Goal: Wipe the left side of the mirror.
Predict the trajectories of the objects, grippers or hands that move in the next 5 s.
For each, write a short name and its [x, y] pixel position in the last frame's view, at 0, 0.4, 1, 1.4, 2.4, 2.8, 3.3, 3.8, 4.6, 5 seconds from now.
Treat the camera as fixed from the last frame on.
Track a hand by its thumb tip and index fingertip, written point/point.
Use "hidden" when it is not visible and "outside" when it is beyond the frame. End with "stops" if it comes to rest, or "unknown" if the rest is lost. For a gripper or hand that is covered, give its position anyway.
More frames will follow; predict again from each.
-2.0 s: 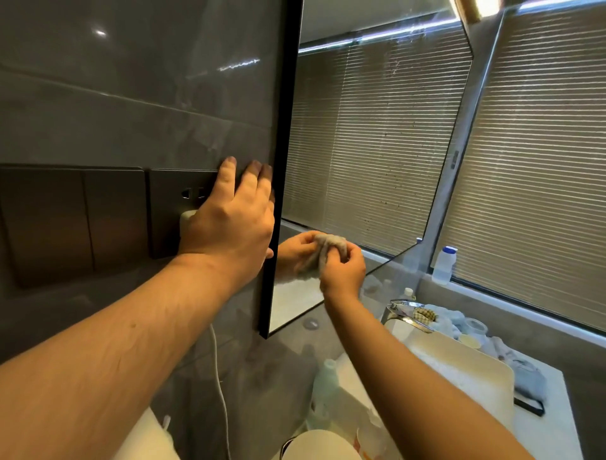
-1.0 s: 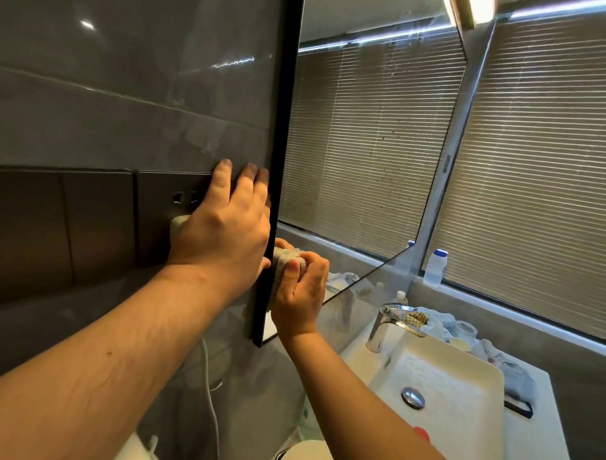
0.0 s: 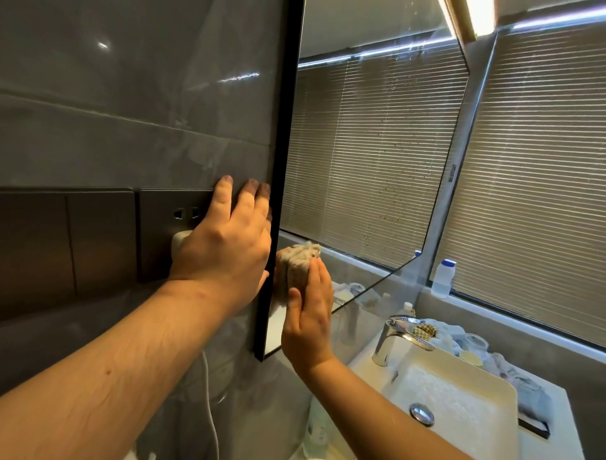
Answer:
grey speckled cleaning cloth: [301, 264] [330, 238] [317, 284] [324, 293] [329, 277] [339, 302] [342, 277] [352, 274] [369, 283] [355, 283]
left hand: [275, 260]/[266, 196] [273, 256]/[265, 197] [273, 251]/[265, 198] [269, 244]/[265, 196] [313, 249]/[318, 236] [322, 236]/[347, 204] [326, 239]/[326, 248] [331, 246]/[329, 238] [320, 268]/[334, 235] [334, 272]/[358, 237]
right hand: [295, 287]/[311, 260] [330, 251]/[335, 233] [315, 289]/[324, 263] [323, 295]/[330, 286] [351, 263]/[344, 250] [344, 291]/[318, 275] [428, 256]/[331, 254] [402, 268]/[350, 243] [444, 254]/[379, 237] [347, 295]/[350, 290]

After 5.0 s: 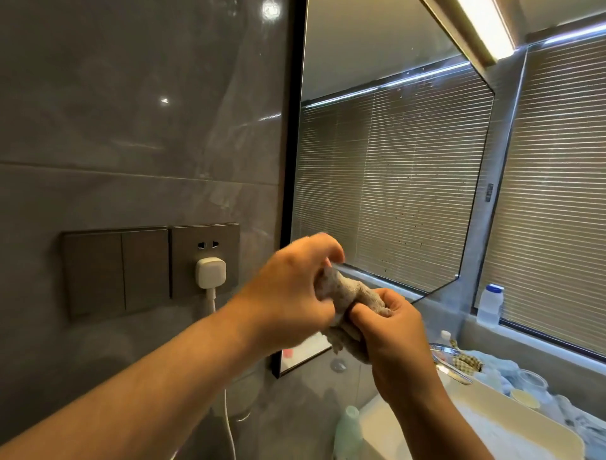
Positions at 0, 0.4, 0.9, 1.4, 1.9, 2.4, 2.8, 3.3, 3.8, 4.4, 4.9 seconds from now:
grey speckled cleaning cloth: [348, 304] [364, 320] [354, 285] [355, 285] [323, 277] [310, 298] [361, 292] [327, 306] [373, 278] [348, 298] [365, 309]
left hand: [325, 293]/[345, 262] [355, 308]/[371, 293] [334, 273]/[328, 278] [275, 282]/[259, 243] [251, 293]/[250, 233] [285, 288]/[286, 216] [288, 287]/[283, 217] [289, 279]/[285, 218] [289, 279]/[286, 219] [287, 282]/[286, 219] [284, 286]/[280, 220]
right hand: [346, 315]/[349, 310] [357, 285]/[331, 298] [365, 295]/[339, 267] [356, 283]/[366, 281] [326, 283]/[332, 276] [313, 310]/[311, 293] [361, 288]/[366, 284] [328, 313]/[333, 298] [374, 279]/[375, 274] [351, 299]/[346, 302] [362, 312]/[361, 312]

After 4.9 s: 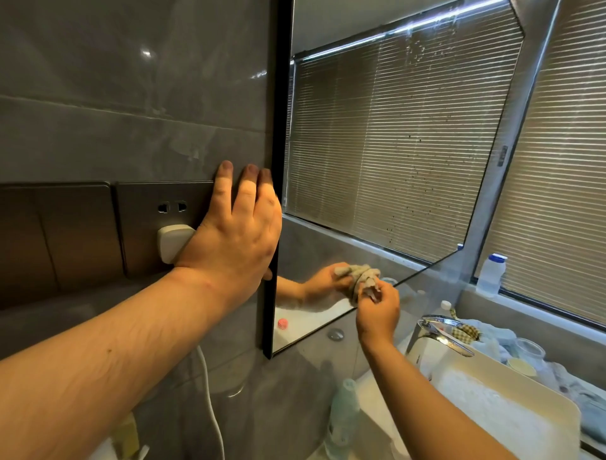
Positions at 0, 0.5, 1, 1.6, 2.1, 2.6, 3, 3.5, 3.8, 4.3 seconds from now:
grey speckled cleaning cloth: [366, 283] [318, 315] [356, 289] [289, 338] [295, 336] [283, 286] [282, 325] [328, 277] [348, 272] [326, 286]
left hand: [274, 259]/[269, 178] [276, 257]/[269, 177] [276, 256]/[272, 178] [278, 258]/[273, 177] [277, 257]/[272, 176] [269, 243]/[267, 180] [273, 258]/[268, 176] [275, 252]/[271, 177] [265, 258]/[259, 181] [274, 256]/[266, 178]
right hand: [363, 286]/[362, 285] [331, 308]/[329, 308] [366, 288]/[366, 287] [273, 349]/[287, 335] [291, 338]/[301, 343] [273, 292]/[287, 295] [277, 330]/[284, 322] [331, 272]/[333, 275] [351, 269]/[349, 270] [327, 293]/[326, 281]

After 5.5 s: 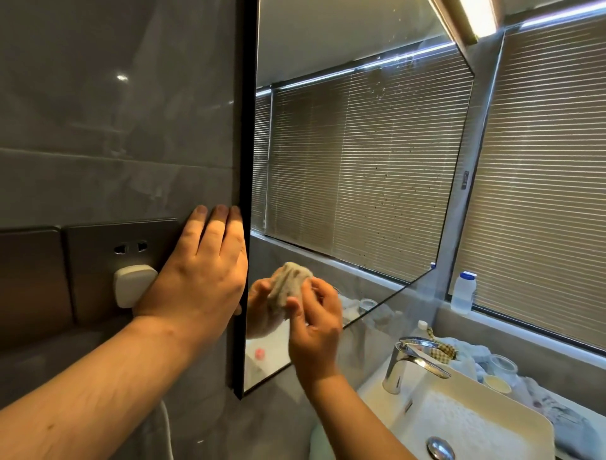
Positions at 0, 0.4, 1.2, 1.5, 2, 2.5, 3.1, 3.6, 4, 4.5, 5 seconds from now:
grey speckled cleaning cloth: [294, 285] [296, 276] [297, 284] [264, 293] [353, 253] [304, 267] [265, 280] [345, 253] [339, 254] [280, 260] [359, 241]
left hand: [229, 309]/[221, 227] [232, 306]/[221, 224] [256, 285]/[252, 243] [235, 273]/[227, 226] [212, 298]/[198, 213] [233, 274]/[220, 222] [233, 291]/[224, 223] [232, 299]/[215, 237] [333, 268]/[330, 254] [228, 283]/[224, 231] [319, 297]/[298, 251]
right hand: [296, 292]/[301, 280] [302, 287]/[305, 272] [296, 293]/[301, 279] [265, 302]/[269, 284] [355, 250]/[351, 249] [303, 273]/[309, 263] [274, 291]/[279, 267] [344, 255]/[345, 247] [338, 257]/[340, 249] [289, 278]/[293, 248] [360, 244]/[361, 239]

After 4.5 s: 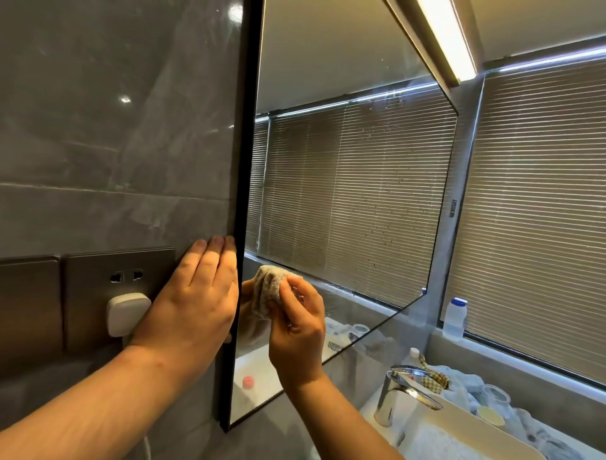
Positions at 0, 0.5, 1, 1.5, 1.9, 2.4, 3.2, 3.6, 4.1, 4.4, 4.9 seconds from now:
grey speckled cleaning cloth: [272, 287] [350, 268] [276, 297] [258, 313] [262, 219] [261, 306] [264, 181] [263, 214] [272, 92] [268, 139] [270, 49]
left hand: [219, 310]/[217, 258] [310, 325]/[289, 278] [213, 315]/[205, 251] [242, 284]/[233, 217] [244, 290]/[232, 220] [239, 291]/[231, 222] [242, 309]/[231, 220] [202, 243]/[211, 157] [259, 136]/[253, 10] [258, 135]/[247, 17] [261, 132]/[233, 33]
right hand: [280, 305]/[285, 275] [351, 271]/[352, 266] [280, 312]/[283, 289] [255, 323]/[264, 296] [264, 227]/[273, 208] [256, 324]/[265, 291] [267, 195]/[272, 165] [269, 218]/[268, 196] [276, 100]/[279, 63] [272, 149]/[275, 113] [271, 56]/[273, 18]

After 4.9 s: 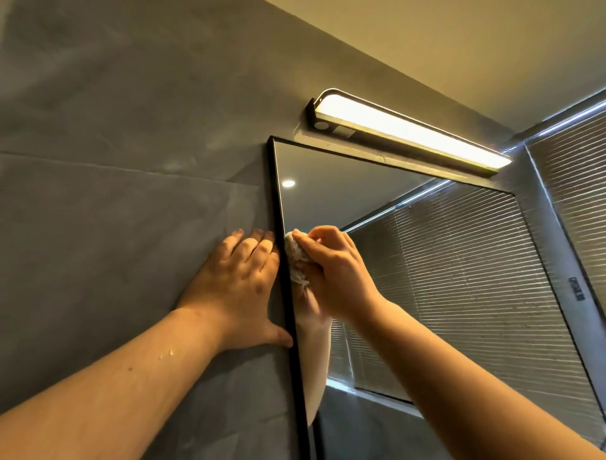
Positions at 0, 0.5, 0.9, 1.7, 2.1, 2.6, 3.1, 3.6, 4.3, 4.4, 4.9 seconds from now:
grey speckled cleaning cloth: [297, 254] [293, 210] [294, 199] [345, 167] [403, 187] [413, 238] [386, 204] [362, 230] [334, 246] [340, 236] [292, 175]
left hand: [301, 341]/[267, 256] [286, 289]/[265, 217] [287, 248]/[272, 165] [288, 252]/[277, 166] [291, 248]/[259, 188] [291, 254]/[266, 180] [287, 256]/[275, 169] stops
right hand: [299, 259]/[294, 234] [291, 219]/[293, 187] [295, 204]/[295, 174] [349, 170]/[344, 153] [407, 184]/[397, 177] [420, 244]/[408, 221] [389, 200]/[384, 194] [367, 231]/[364, 214] [335, 244]/[332, 227] [341, 234]/[337, 218] [294, 175]/[290, 156]

